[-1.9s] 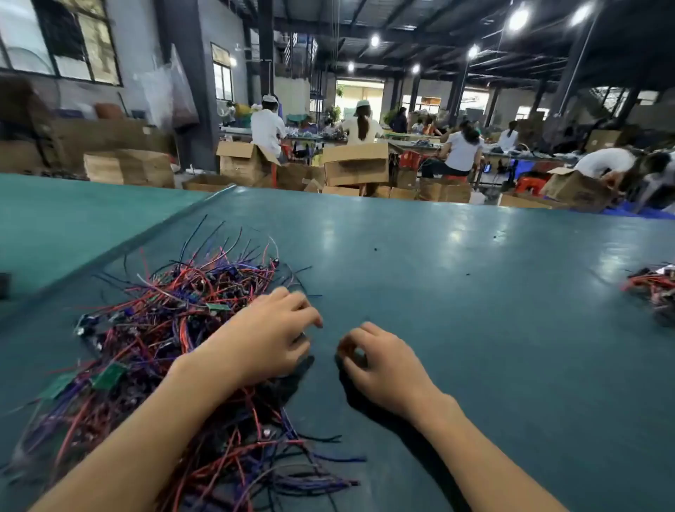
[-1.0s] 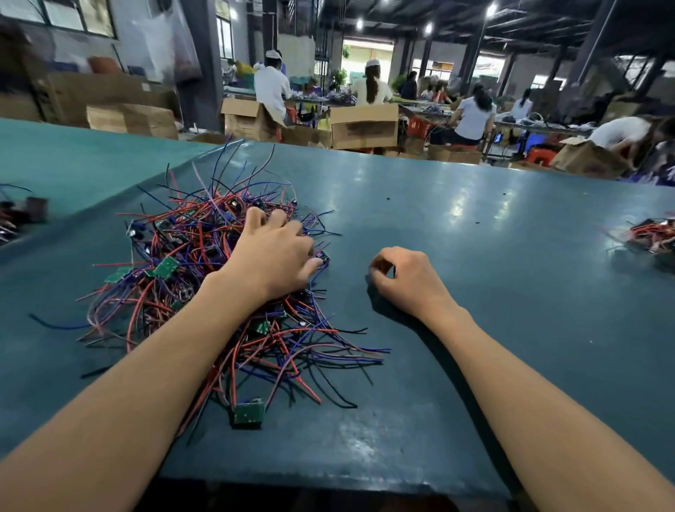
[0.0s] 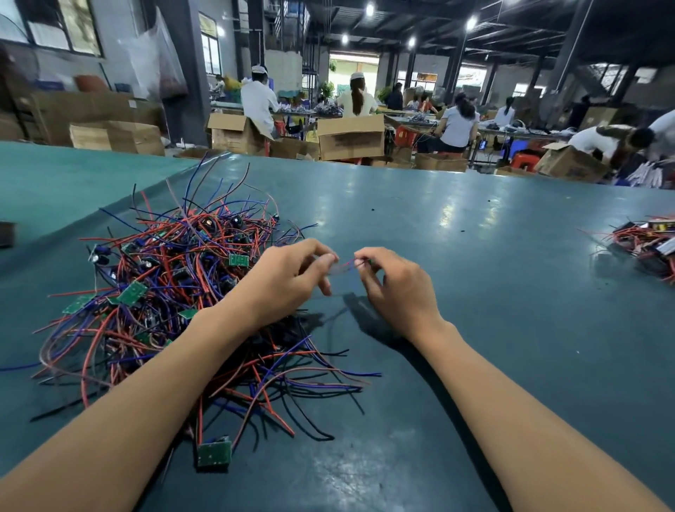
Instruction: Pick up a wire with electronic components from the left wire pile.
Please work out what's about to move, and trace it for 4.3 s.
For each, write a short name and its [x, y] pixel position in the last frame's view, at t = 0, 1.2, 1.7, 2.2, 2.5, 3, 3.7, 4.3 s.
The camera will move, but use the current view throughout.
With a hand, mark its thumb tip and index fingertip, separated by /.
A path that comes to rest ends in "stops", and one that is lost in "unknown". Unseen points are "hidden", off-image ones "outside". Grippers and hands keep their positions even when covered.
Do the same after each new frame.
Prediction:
small circuit board with red and blue wires: [360, 262] [342, 281] [349, 281] [349, 277] [347, 279] [343, 272] [424, 234] [380, 245]
left hand: [330, 260]/[334, 263] [340, 300]/[340, 286] [340, 296]/[340, 303] [337, 285]/[337, 296] [336, 287]/[336, 298] [334, 280]/[337, 291] [333, 284]/[342, 295] [343, 296]/[350, 309]
right hand: [364, 263]/[359, 254] [345, 271]/[336, 272] [354, 263]/[346, 269] [355, 262]/[352, 265] [392, 246]/[389, 247] [388, 242]/[384, 247] [433, 245]/[428, 244] [391, 246]/[380, 243]

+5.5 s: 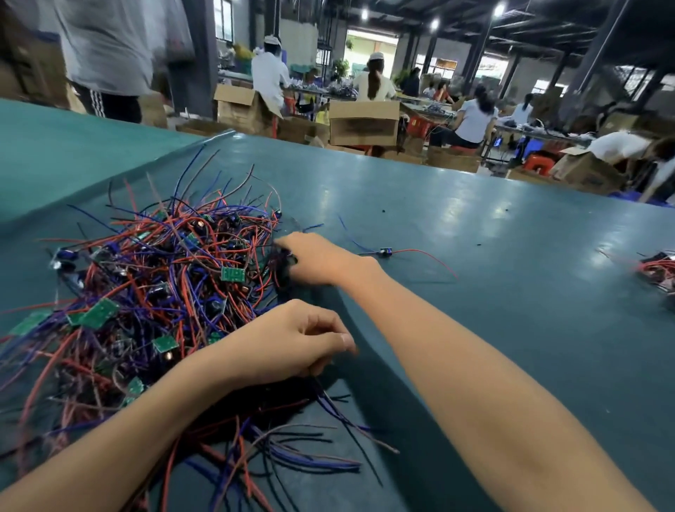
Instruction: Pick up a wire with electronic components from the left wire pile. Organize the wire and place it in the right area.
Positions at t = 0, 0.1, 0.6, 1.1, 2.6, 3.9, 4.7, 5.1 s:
small circuit board with red and blue wires: [283, 257] [282, 258] [331, 279] [333, 274] [397, 321] [387, 303] [403, 307] [380, 295]
left hand: [348, 338]/[352, 354] [346, 339]/[349, 355] [348, 337]/[352, 353] [347, 334]/[354, 352] [340, 256]/[349, 270] [365, 284]/[368, 283] [374, 290]/[376, 288] [366, 286]/[364, 283]
right hand: [294, 267]/[275, 250] [289, 265]/[276, 257] [323, 231]/[313, 226] [331, 274]/[328, 270] [382, 300]/[389, 296] [385, 285]/[391, 258] [379, 274]/[380, 287] [440, 259]/[430, 263]

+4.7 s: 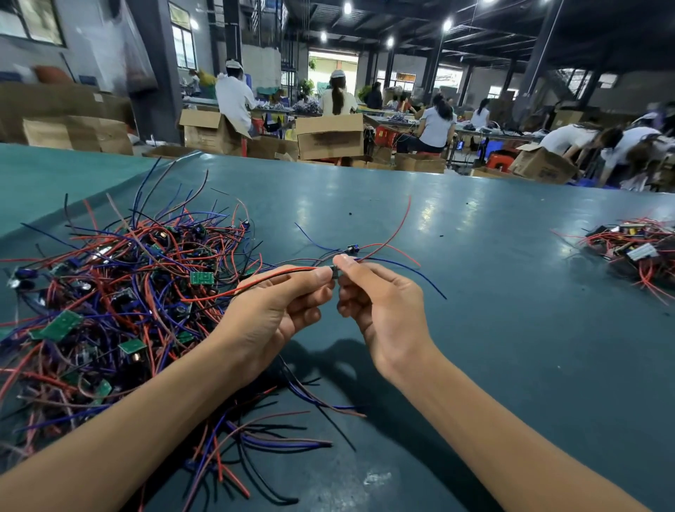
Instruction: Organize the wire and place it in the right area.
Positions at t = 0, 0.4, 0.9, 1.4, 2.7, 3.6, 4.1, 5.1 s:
small circuit board with red and blue wires: [335, 272] [321, 270] [320, 271] [311, 272] [326, 272] [396, 291] [407, 318] [393, 321]
left hand: [327, 274]/[331, 273] [319, 271]/[321, 271] [319, 272]/[321, 273] [318, 268]/[318, 271] [316, 266]/[326, 274] [302, 271]/[311, 272] [320, 296]/[330, 293] [362, 376]/[364, 354]
right hand: [336, 263]/[337, 274] [393, 245]/[385, 250] [415, 237]/[399, 241] [435, 243]/[423, 257] [341, 280]/[329, 287] [402, 300]/[396, 293] [416, 329]/[404, 312] [217, 274]/[213, 263]

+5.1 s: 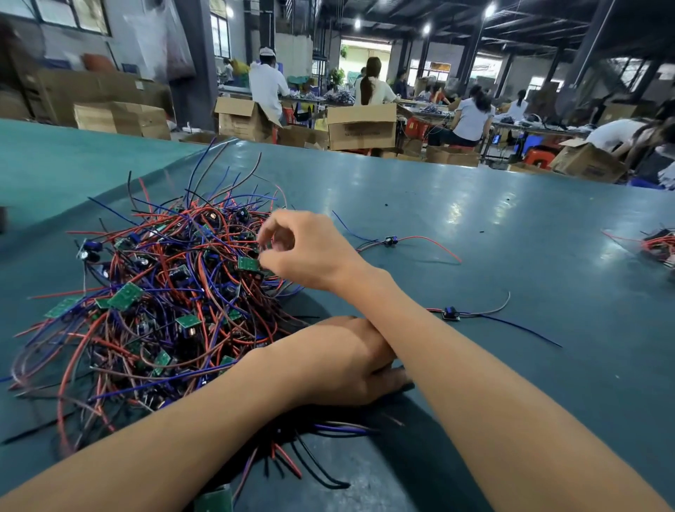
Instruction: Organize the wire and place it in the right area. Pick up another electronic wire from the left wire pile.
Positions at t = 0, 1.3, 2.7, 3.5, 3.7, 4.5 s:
small circuit board with red and blue wires: [264, 248] [394, 239] [375, 284] [371, 304] [371, 303] [418, 264]
left hand: [407, 367]/[407, 345] [341, 244]/[370, 238] [382, 263]/[393, 271] [351, 251]/[356, 265] [343, 247]/[349, 250] [406, 293]/[414, 310]
right hand: [263, 256]/[260, 245] [401, 227]/[372, 233] [380, 281]/[363, 301] [368, 292]/[365, 323] [366, 292]/[364, 324] [419, 241]/[396, 245]

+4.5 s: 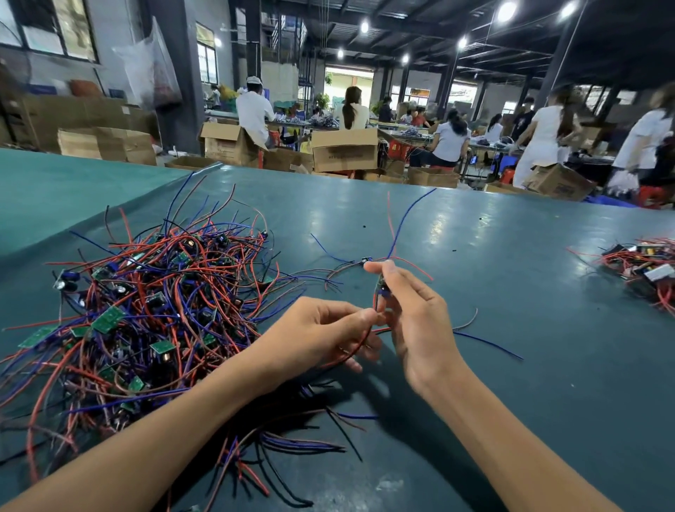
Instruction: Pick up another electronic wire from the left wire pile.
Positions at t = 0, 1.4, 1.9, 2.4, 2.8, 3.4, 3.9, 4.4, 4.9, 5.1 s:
small circuit board with red and blue wires: [383, 286] [390, 274] [424, 266] [438, 273] [416, 275] [363, 289] [358, 285] [363, 287] [367, 285] [388, 283]
left hand: [371, 314]/[382, 329] [380, 331]/[385, 348] [385, 336]/[399, 346] [370, 314]/[380, 331] [316, 267]/[324, 279] [350, 291]/[359, 287] [351, 299]/[354, 279] [356, 285]/[358, 289] [343, 277]/[349, 272] [330, 266]/[324, 271]
right hand: [384, 265]/[363, 269] [377, 282]/[363, 293] [407, 270]/[395, 275] [438, 267]/[413, 261] [430, 259]/[415, 260] [387, 288]/[373, 285] [384, 294]/[371, 285] [371, 291]/[365, 283] [377, 285]/[373, 288] [394, 277]/[392, 281]

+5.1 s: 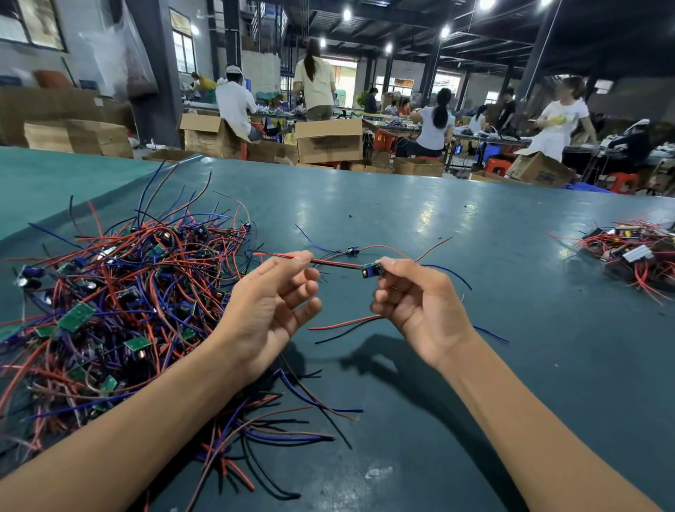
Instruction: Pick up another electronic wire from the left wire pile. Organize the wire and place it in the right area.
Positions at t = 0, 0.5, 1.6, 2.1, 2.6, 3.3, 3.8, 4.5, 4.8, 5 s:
small circuit board with red and blue wires: [372, 270] [383, 282] [414, 331] stops
small circuit board with red and blue wires: hidden hidden hidden hidden [245, 306] [267, 241] [316, 193] [363, 229] [360, 240] [360, 253]
left hand: [312, 255]/[306, 260] [317, 265]/[308, 277] [347, 329]/[339, 333] [363, 335]/[359, 318] [356, 351]/[337, 345] [362, 342]/[331, 351] [364, 338]/[336, 348] [359, 331]/[340, 338] stops
right hand: [379, 265]/[377, 269] [462, 240]/[458, 250] [477, 311]/[484, 317] [338, 232]/[338, 226] [247, 322]/[235, 305] [270, 240]/[267, 242] [321, 206]/[299, 191] [367, 237]/[368, 231] [360, 246]/[365, 243] [363, 255]/[360, 251]

